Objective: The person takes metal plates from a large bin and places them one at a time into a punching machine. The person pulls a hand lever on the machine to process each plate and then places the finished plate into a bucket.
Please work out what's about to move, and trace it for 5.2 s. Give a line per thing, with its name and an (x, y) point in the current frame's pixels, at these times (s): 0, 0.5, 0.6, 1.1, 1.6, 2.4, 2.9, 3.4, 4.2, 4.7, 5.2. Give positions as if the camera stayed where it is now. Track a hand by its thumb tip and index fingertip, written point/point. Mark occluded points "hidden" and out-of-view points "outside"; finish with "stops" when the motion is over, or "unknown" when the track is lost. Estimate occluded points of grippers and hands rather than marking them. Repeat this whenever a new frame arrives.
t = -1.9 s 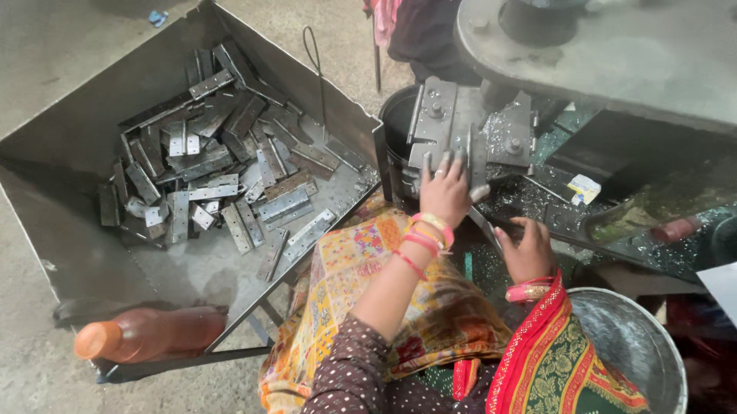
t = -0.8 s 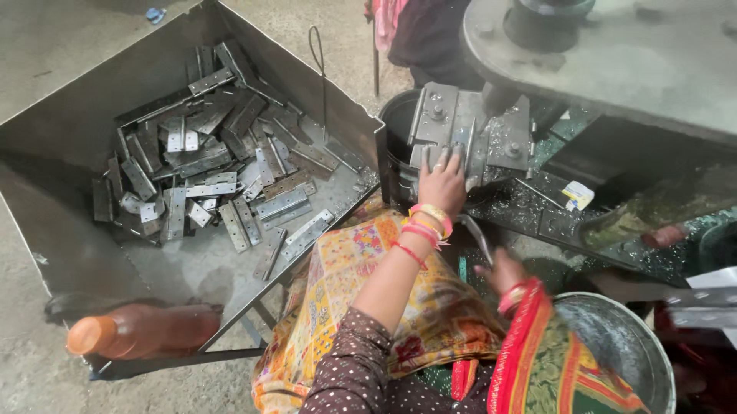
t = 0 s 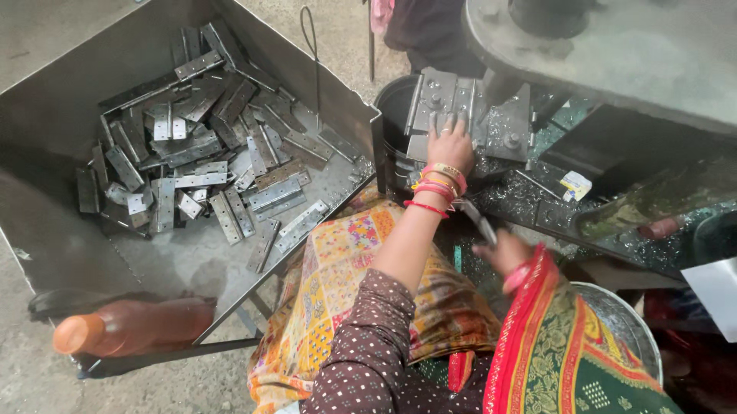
metal hand lever: (479, 221) (481, 221) (480, 236) (490, 225) (480, 199) (480, 199) (480, 199) (480, 199) (482, 233) (481, 233) (485, 245)
dull olive-grey hinge plate: (231, 215) (231, 215) (231, 215) (231, 215) (231, 215) (231, 215) (231, 215) (231, 215) (317, 178) (463, 166) (473, 161)
left hand: (465, 145)/(464, 138) (466, 142)/(466, 135) (468, 136)/(467, 132) (430, 192)/(422, 177) (384, 202)/(376, 186) (352, 209)/(344, 192) (354, 201)/(348, 187) (294, 223)/(275, 208) (316, 192)/(301, 170) (477, 201)/(457, 175) (474, 188)/(468, 166)
right hand: (477, 249)/(498, 246) (481, 250)/(504, 247) (476, 259)/(493, 255) (485, 246)/(503, 225) (536, 394)/(511, 334) outside (625, 352)/(647, 302) (545, 246)/(552, 216) (483, 267)/(501, 233) (483, 272)/(501, 243) (487, 272)/(504, 267)

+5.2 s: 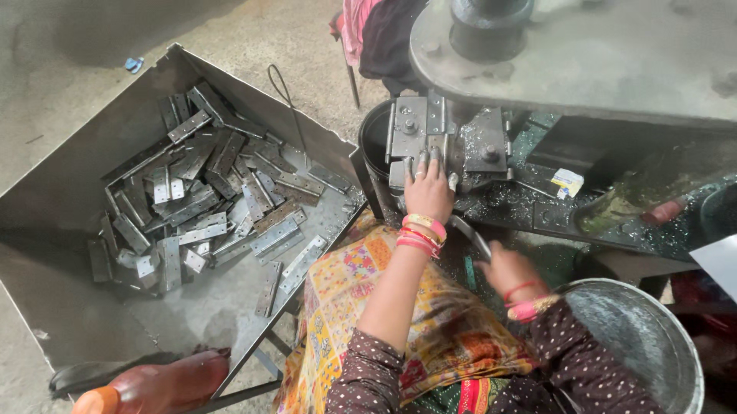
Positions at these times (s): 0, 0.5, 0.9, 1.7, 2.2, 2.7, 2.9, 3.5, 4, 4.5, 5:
metal hand lever: (473, 237) (473, 222) (474, 236) (475, 228) (473, 224) (474, 230) (474, 246) (481, 232) (474, 229) (475, 229) (471, 242)
dull olive-grey hinge plate: (441, 159) (443, 146) (442, 141) (438, 139) (439, 131) (441, 125) (440, 119) (441, 169) (440, 142) (437, 159) (441, 151)
left hand: (447, 184)/(438, 164) (450, 172)/(435, 154) (446, 168)/(435, 156) (445, 168)/(433, 156) (445, 166)/(436, 153) (440, 158)/(437, 146) (437, 147)/(436, 135) (444, 212)/(441, 191) (448, 161)/(446, 151) (450, 186)/(436, 172) (438, 186)/(435, 168)
right hand: (477, 263)/(494, 255) (478, 246)/(495, 237) (478, 263)/(496, 255) (479, 253)/(495, 248) (480, 250)/(498, 245) (478, 258)/(497, 249) (478, 269)/(493, 265) (493, 213)/(507, 203) (496, 216)/(509, 205) (485, 220)/(500, 207) (472, 275)/(489, 255)

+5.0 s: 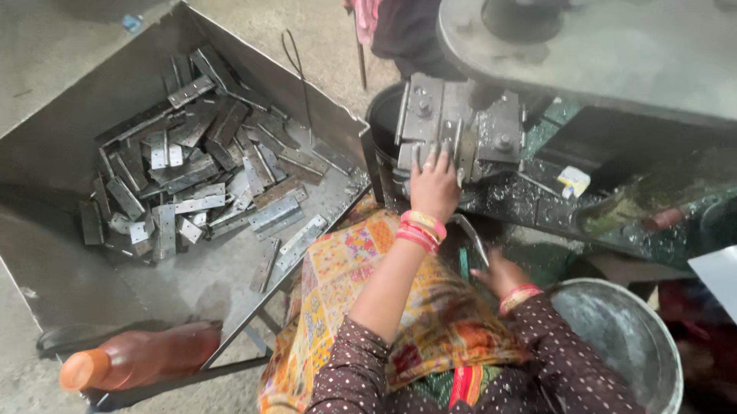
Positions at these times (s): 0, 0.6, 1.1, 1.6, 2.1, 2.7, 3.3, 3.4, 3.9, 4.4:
metal hand lever: (474, 239) (476, 229) (472, 235) (476, 241) (493, 228) (488, 230) (483, 235) (482, 232) (483, 230) (484, 224)
dull olive-grey hinge plate: (457, 144) (459, 126) (453, 116) (441, 109) (459, 100) stops
rusty brown hinge plate: (278, 192) (278, 192) (278, 192) (272, 184) (267, 177) (271, 171) (448, 172) (453, 172) (457, 159) (455, 151)
left hand: (450, 179)/(449, 161) (454, 163)/(452, 146) (451, 154)/(450, 136) (443, 153)/(443, 147) (291, 179)/(292, 157) (305, 177)/(308, 170) (428, 206)/(448, 184) (438, 210)/(442, 180) (459, 189)/(454, 166) (458, 172)/(452, 155)
right hand: (473, 272)/(491, 254) (475, 256)/(496, 247) (469, 268)/(491, 253) (475, 270)/(497, 269) (485, 249)/(503, 237) (481, 250)/(502, 244) (477, 256)/(499, 251) (476, 261)/(502, 250) (481, 261)/(505, 252) (485, 258)/(507, 252)

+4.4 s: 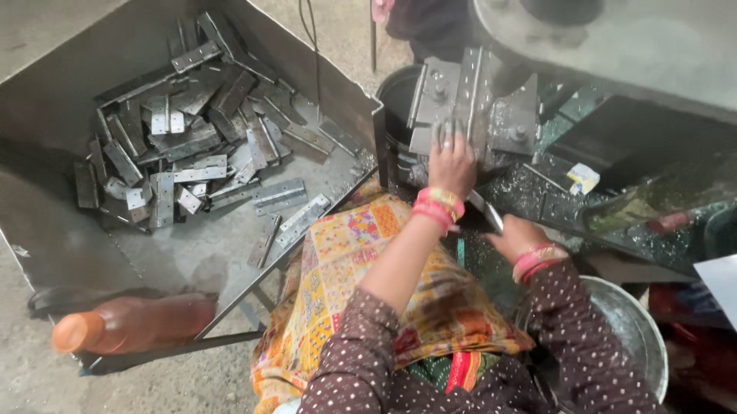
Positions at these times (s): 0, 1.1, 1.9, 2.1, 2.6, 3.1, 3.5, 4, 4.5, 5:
metal hand lever: (485, 210) (485, 212) (496, 215) (491, 213) (490, 212) (492, 214) (479, 235) (479, 231) (478, 230) (488, 229)
rusty brown hinge plate: (470, 129) (474, 98) (484, 153) (477, 154) (441, 130) (479, 143) (478, 136) (474, 116) (473, 98) (478, 91)
left hand: (466, 154)/(461, 137) (467, 128)/(467, 111) (468, 192)/(469, 173) (471, 171)/(472, 162) (466, 137)/(466, 126) (470, 176)/(467, 156) (467, 168)/(464, 148) (467, 149)/(461, 127) (470, 134)/(466, 121) (472, 123)/(471, 113)
right hand: (484, 243)/(506, 239) (483, 240)/(509, 237) (512, 210)/(531, 203) (511, 211)/(533, 199) (509, 212)/(528, 199) (504, 218)/(520, 207) (479, 259)/(494, 251) (477, 259)/(495, 252) (476, 255)/(495, 250) (483, 256)/(504, 255)

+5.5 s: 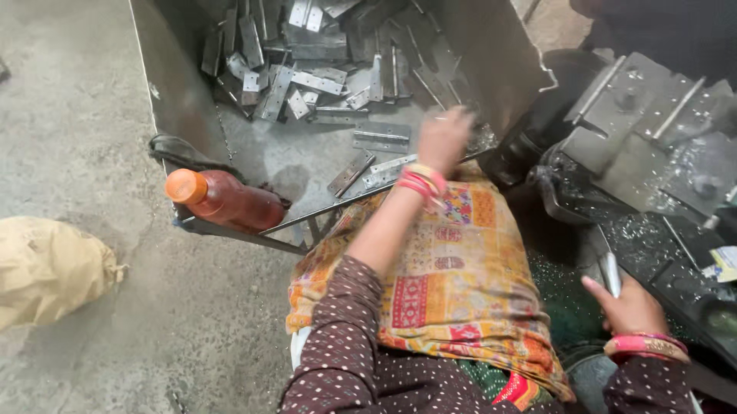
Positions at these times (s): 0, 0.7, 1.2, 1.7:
metal hand lever: (606, 262) (599, 268) (591, 262) (561, 269)
bluish steel hinge plate: (381, 137) (424, 114) (640, 186) (649, 172)
left hand: (464, 132)/(472, 116) (413, 125)/(431, 103) (622, 225)/(608, 188) (614, 204)/(621, 177)
right hand: (586, 282)/(604, 278) (577, 280)/(596, 287) (575, 283)/(599, 291) (546, 297)/(564, 304)

